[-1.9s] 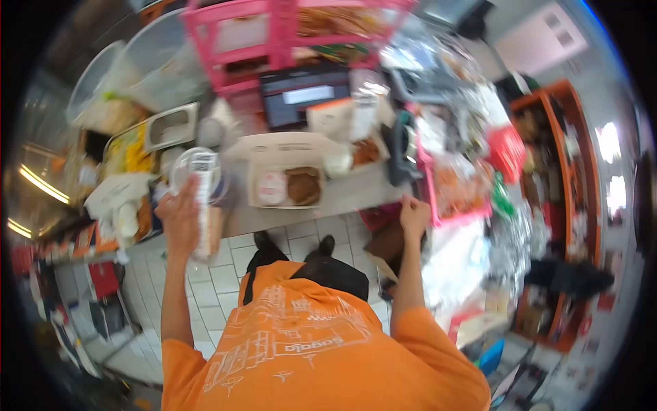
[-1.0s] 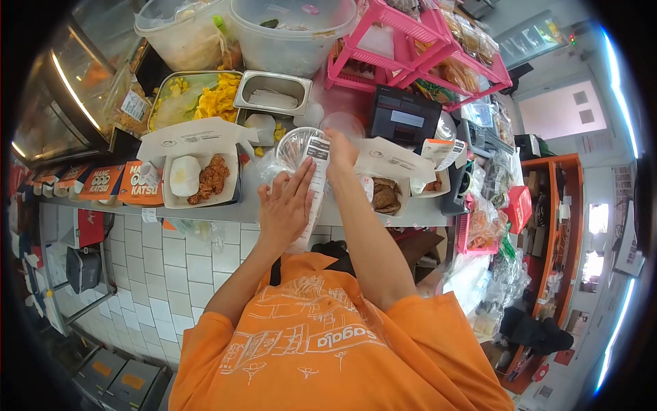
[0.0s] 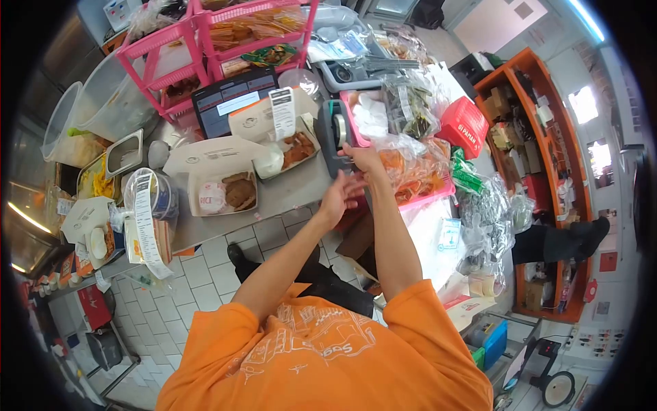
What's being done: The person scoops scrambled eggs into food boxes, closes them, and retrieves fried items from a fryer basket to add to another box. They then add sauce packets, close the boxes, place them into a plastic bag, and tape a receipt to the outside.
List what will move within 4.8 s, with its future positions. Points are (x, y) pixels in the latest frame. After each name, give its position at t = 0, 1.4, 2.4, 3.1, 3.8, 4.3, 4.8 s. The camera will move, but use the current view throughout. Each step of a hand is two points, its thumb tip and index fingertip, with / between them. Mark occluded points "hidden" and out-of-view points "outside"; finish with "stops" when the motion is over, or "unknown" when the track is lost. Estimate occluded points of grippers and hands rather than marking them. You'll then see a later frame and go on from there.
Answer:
wrapped black plastic spoon: hidden hidden hidden (361, 5) (237, 155) (136, 211) (136, 214)
left hand: (348, 175)/(365, 184) (134, 235)/(133, 236) (136, 281)/(134, 284) (247, 321)/(247, 320) (247, 165)/(241, 152) (138, 225)/(132, 221) (225, 247)/(228, 242)
right hand: (342, 151)/(342, 157) (169, 239)/(176, 252) (382, 49)/(378, 46) outside (222, 120)/(212, 141) (128, 193)/(126, 175) (363, 145)/(369, 150)

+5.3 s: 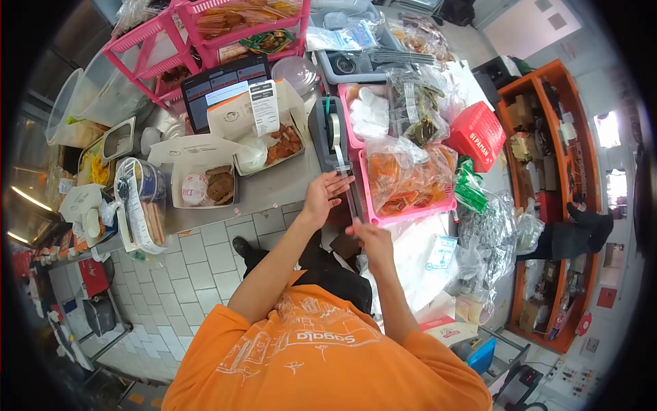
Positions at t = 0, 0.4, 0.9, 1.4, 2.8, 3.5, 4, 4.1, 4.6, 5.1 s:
lidded bowl and box bundle: (142, 200) (142, 200) (142, 200) (145, 197) (491, 369) hidden hidden hidden hidden hidden
long paper receipt: (137, 214) (137, 214) (137, 214) (157, 207) (471, 385) hidden hidden hidden hidden hidden
wrapped black plastic spoon: (125, 203) (125, 203) (125, 203) (144, 197) (484, 385) hidden hidden hidden hidden hidden
food box with wrapped rice and brown meat: (204, 181) (204, 181) (204, 181) (204, 181) (204, 181) (204, 181) (199, 187) (198, 188) (158, 193) (158, 193)
orange food box with fried chicken: (265, 142) (265, 142) (265, 142) (265, 142) (265, 142) (265, 142) (265, 142) (265, 142) (265, 142) (217, 163)
printed order receipt: (264, 107) (264, 107) (264, 107) (264, 107) (264, 107) (264, 107) (264, 107) (262, 109) (250, 116) (280, 155)
strip of clear tape: (351, 200) (356, 209) (150, 223) (148, 218) hidden hidden hidden hidden hidden hidden
left hand: (335, 174)/(346, 176) (354, 175)/(353, 183) (128, 224)/(129, 219) (133, 218)/(137, 214) (487, 410)/(491, 401) (232, 321)/(227, 322) (167, 188)/(165, 185) (164, 189)/(164, 183) (146, 203)/(146, 201) (199, 185)/(197, 185)
right hand: (354, 219)/(349, 231) (357, 221)/(354, 230) (162, 223)/(174, 221) (159, 205)/(164, 211) (447, 383)/(453, 366) (514, 275)/(511, 259) (322, 180)/(322, 162) (262, 133)/(275, 121) (244, 120)/(254, 122) (282, 154)/(282, 158)

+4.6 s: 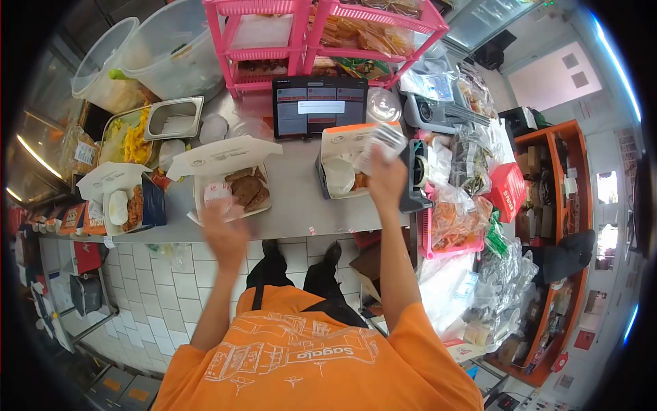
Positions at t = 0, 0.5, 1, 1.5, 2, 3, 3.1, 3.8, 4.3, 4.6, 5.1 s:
orange food box with fried chicken: (349, 170) (310, 177) (308, 172) (308, 172) (308, 172) (315, 180) (316, 178) (321, 181) hidden hidden hidden
printed order receipt: (378, 147) (385, 187) (383, 197) (379, 180) (379, 180) (379, 180) (379, 180) (379, 180) hidden hidden hidden
clear plastic cover sheet: (104, 148) (104, 148) (104, 148) (104, 148) (104, 148) (104, 148) (104, 148) (104, 148) (104, 148) (73, 104) (102, 60)
green measuring scoop: hidden hidden hidden hidden hidden hidden hidden hidden hidden (65, 142) (132, 137)
left hand: (239, 207)/(236, 204) (287, 194)/(280, 193) (385, 165)/(383, 154) (376, 205)/(372, 184) (371, 205)/(370, 181) (293, 209)/(285, 189) (295, 210)/(286, 189) (262, 268)/(251, 257) (52, 221)/(55, 218) (49, 205)/(53, 203) (100, 171)/(100, 172)
right hand: (374, 150)/(375, 152) (386, 186)/(380, 188) (375, 206)/(376, 212) (386, 248)/(388, 252) (409, 200)/(435, 184) (348, 201)/(352, 188) (348, 201)/(352, 188) (358, 213)/(357, 201) (98, 142)/(93, 139) (63, 109)/(60, 107) (133, 124)/(133, 121)

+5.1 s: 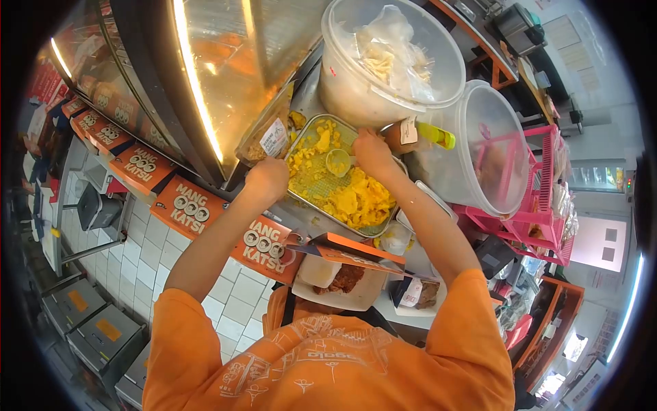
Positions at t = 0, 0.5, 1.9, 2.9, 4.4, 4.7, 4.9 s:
green measuring scoop: (340, 162) (298, 175) (312, 176) (354, 170) (405, 384) outside outside
portion of scrambled eggs: hidden hidden hidden (353, 141) (410, 350) (381, 385) (361, 405)
left hand: (279, 179)/(275, 177) (285, 175)/(281, 172) (288, 173)/(284, 183) (235, 264)/(230, 239) (293, 385)/(291, 383) (292, 400)/(287, 398) (308, 399)/(304, 398)
right hand: (360, 157)/(360, 151) (306, 187)/(306, 187) (323, 188)/(324, 192) (380, 175)/(375, 177) (403, 384)/(405, 375) outside/(382, 405) outside

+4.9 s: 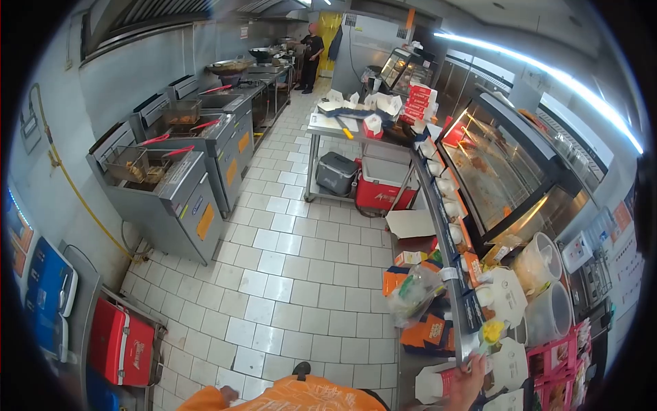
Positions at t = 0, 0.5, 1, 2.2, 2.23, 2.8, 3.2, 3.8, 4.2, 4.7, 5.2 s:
green measuring scoop: (491, 335) (463, 325) outside (517, 296) (517, 296) (517, 296) (517, 296) (517, 296) (517, 296) (517, 296) hidden
portion of scrambled eggs: (493, 330) (463, 321) outside outside stops
dark sauce packet: hidden hidden hidden hidden hidden hidden hidden hidden (579, 350) (522, 409) outside
left hand: (237, 397)/(233, 393) (299, 361)/(302, 355) (421, 391)/(423, 390) (493, 409)/(494, 399) (493, 410)/(494, 399) outside outside (354, 400)/(351, 396) (395, 382)/(389, 380) (487, 360)/(482, 357) (483, 350)/(480, 351)
right hand: (480, 357)/(480, 351) (453, 348)/(456, 342) outside (537, 331)/(545, 327) (540, 338)/(550, 334) outside unknown

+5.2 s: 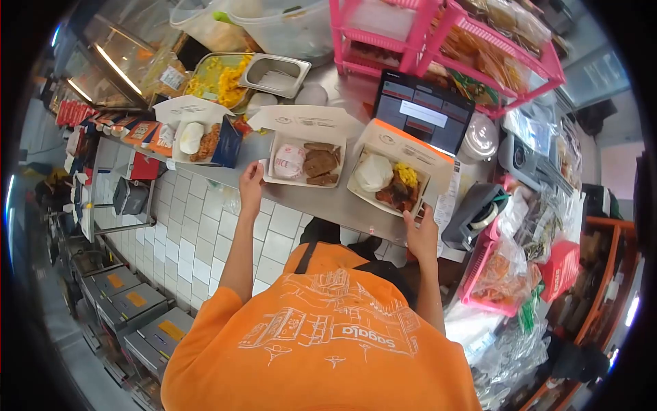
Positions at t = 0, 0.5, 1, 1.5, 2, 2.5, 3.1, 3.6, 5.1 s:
food box with wrapped rice and brown meat: (305, 157) (311, 153) (282, 152) (287, 146) stops
orange food box with fried chicken: (391, 179) (390, 179) (385, 192) (387, 189) (387, 189) (387, 189) (387, 189) (385, 190) (391, 195)
teal pen: (499, 196) (499, 196) (499, 196) (499, 196) (450, 209) (475, 200) (502, 189) (509, 214) hidden
left hand: (260, 165)/(265, 165) (272, 149)/(275, 149) (256, 157)/(251, 161) (399, 234)/(401, 222) (431, 236)/(435, 220) (430, 236)/(435, 220) (428, 258)/(445, 245) (355, 164)/(342, 138) (350, 181)/(359, 166)
right hand: (407, 214)/(422, 203) (407, 212)/(421, 203) (411, 225)/(420, 213) (503, 206)/(516, 204) (456, 218)/(457, 213) (451, 218)/(454, 217) (501, 204)/(506, 204) (446, 192)/(456, 178) outside

